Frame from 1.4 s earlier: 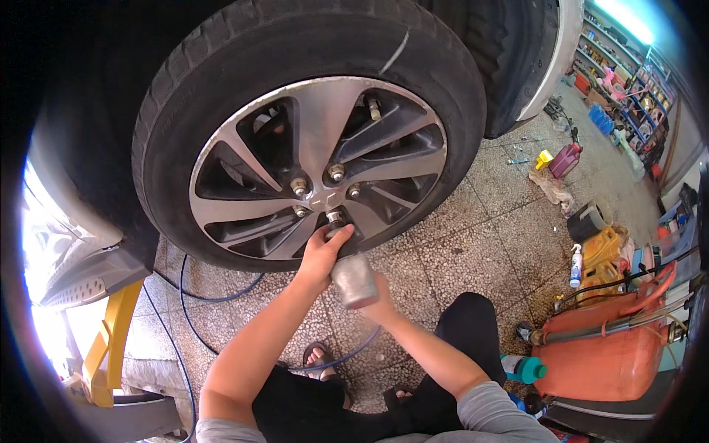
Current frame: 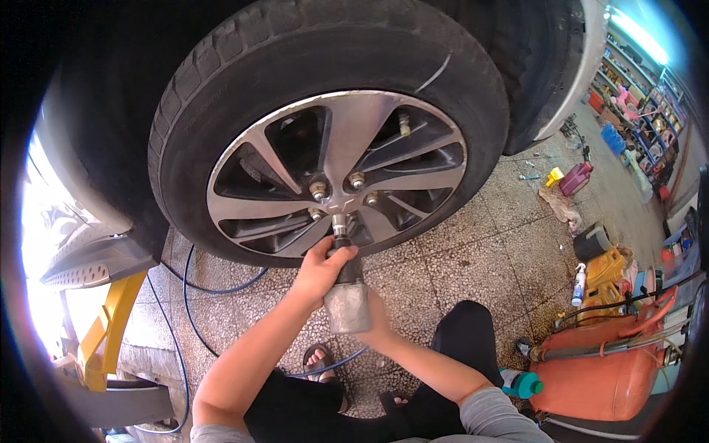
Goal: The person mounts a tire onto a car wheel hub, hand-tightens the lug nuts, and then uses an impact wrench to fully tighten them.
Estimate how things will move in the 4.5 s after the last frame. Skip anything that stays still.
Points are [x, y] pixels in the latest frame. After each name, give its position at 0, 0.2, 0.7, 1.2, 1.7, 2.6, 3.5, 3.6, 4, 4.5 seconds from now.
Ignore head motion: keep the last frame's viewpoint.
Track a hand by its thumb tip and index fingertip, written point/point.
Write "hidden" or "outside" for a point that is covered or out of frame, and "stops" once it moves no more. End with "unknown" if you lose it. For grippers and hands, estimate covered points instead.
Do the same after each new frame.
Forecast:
silver pneumatic impact wrench: [347, 293] [330, 289] [336, 270] [336, 267] [342, 287] [387, 266] [388, 264] stops
left hand: [353, 247]/[351, 243] [334, 238]/[336, 233] [332, 217]/[339, 216] [331, 214]/[337, 210] [346, 241]/[350, 231] [386, 224]/[373, 219] [387, 222]/[382, 220] [387, 222]/[382, 219] [393, 216]/[384, 207] [393, 219]/[388, 212]
right hand: [339, 309]/[344, 295] [322, 313]/[329, 287] [326, 291]/[330, 268] [323, 292]/[325, 269] [327, 305]/[333, 289] [373, 277]/[374, 266] [374, 279]/[377, 270] [374, 280]/[377, 271] [374, 281]/[379, 264] [367, 279]/[373, 262]

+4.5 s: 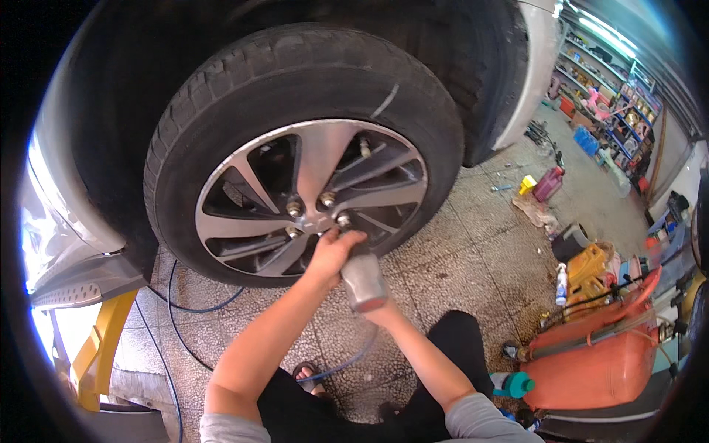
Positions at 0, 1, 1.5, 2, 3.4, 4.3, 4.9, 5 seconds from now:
silver pneumatic impact wrench: [361, 274] [341, 307] [314, 292] [314, 292] [315, 294] [336, 301] [340, 290] [341, 289]
left hand: [364, 234]/[359, 229] [345, 273]/[342, 264] [310, 253]/[307, 246] [308, 248]/[314, 252] [309, 250]/[309, 250] [339, 263]/[332, 257] [341, 249]/[334, 249] [341, 248]/[334, 248]
right hand: [346, 294]/[351, 278] [326, 326]/[328, 314] [307, 321]/[308, 301] [312, 316]/[314, 299] [313, 317]/[315, 299] [323, 321]/[323, 308] [330, 304]/[331, 293] [330, 306]/[332, 296]

